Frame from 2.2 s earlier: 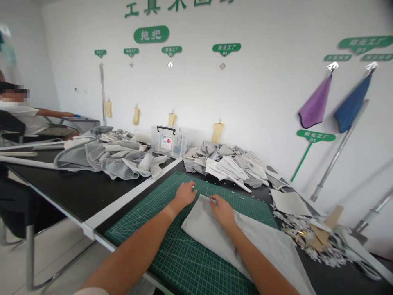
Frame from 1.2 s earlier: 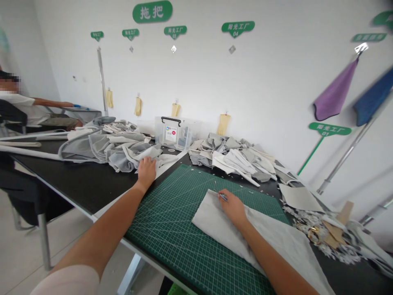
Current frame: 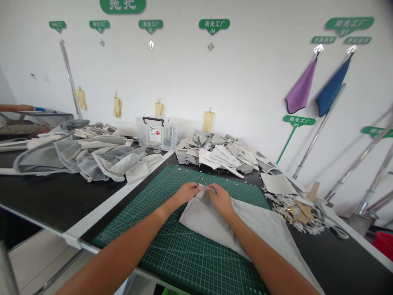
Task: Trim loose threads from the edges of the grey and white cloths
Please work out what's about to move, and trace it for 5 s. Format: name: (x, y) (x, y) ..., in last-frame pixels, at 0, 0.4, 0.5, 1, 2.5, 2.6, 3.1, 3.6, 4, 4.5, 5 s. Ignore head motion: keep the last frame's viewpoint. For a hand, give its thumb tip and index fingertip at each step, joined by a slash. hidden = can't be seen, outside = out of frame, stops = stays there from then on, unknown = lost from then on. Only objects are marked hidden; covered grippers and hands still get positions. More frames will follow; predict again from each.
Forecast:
left hand: (202, 188)/(197, 194) (203, 192)/(198, 194) (203, 190)/(199, 193) (201, 192)/(201, 193) (203, 193)/(204, 195) (202, 193)/(202, 196) (203, 195)/(203, 196) (205, 191)/(204, 192) (204, 191)/(203, 193) (204, 192)/(203, 193) (206, 190)/(207, 191)

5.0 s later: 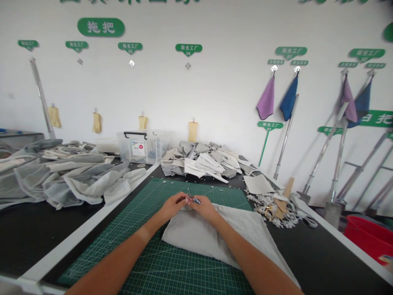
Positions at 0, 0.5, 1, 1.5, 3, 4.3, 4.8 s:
left hand: (188, 200)/(189, 201) (186, 199)/(186, 200) (187, 200)/(188, 201) (189, 197)/(189, 200) (189, 192)/(191, 193) (190, 195)/(192, 195) (192, 196)/(192, 197)
right hand: (190, 202)/(191, 206) (190, 201)/(190, 205) (190, 202)/(193, 203) (190, 200)/(192, 202) (194, 195)/(194, 199) (192, 194)/(192, 199) (195, 190)/(195, 199)

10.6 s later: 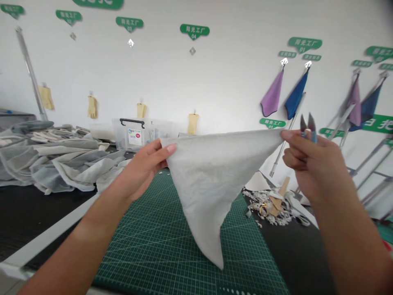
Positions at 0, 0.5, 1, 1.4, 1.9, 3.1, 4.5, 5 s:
light grey cloth: (212, 176) (218, 225) (201, 247) (201, 253) (199, 259) (199, 249) stops
blue thread snips: (308, 131) (291, 156) (242, 199) (216, 193) (202, 197) (204, 196) (203, 196) (201, 194)
left hand: (175, 147)/(181, 145) (183, 152)/(180, 156) (189, 182)/(187, 184) (189, 186)/(189, 187) (196, 196)/(197, 198) (197, 194)/(197, 196) (195, 195)/(196, 195) (195, 191)/(195, 192)
right hand: (282, 135)/(289, 138) (272, 159)/(281, 167) (237, 197)/(240, 202) (214, 193)/(213, 193) (199, 196)/(198, 196) stops

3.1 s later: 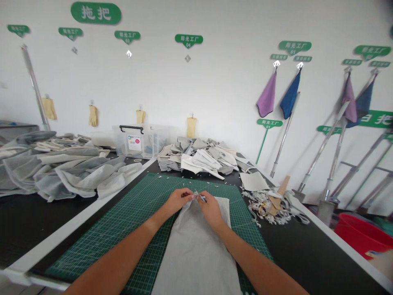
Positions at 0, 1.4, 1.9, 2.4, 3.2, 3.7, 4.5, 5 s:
light grey cloth: (198, 250) (197, 249) (196, 249) (197, 255) (197, 259) stops

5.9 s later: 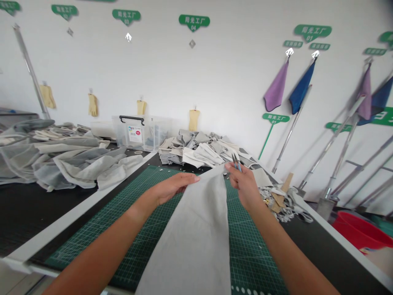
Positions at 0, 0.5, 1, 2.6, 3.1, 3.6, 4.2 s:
light grey cloth: (195, 238) (189, 213) (208, 209) (239, 195) (238, 208) (239, 203) (225, 195)
blue thread snips: (236, 163) (273, 150) (292, 149) (365, 175) (355, 184) (339, 183) (323, 182)
left hand: (200, 180)/(202, 186) (196, 185)/(182, 184) (190, 200)/(184, 200) (171, 160)/(176, 157) (173, 161)/(175, 159) (176, 160)/(178, 165) (174, 151)/(174, 152)
right hand: (227, 165)/(229, 167) (256, 151)/(256, 152) (273, 149)/(275, 150) (328, 175)/(354, 194) (327, 185)/(344, 200) unknown

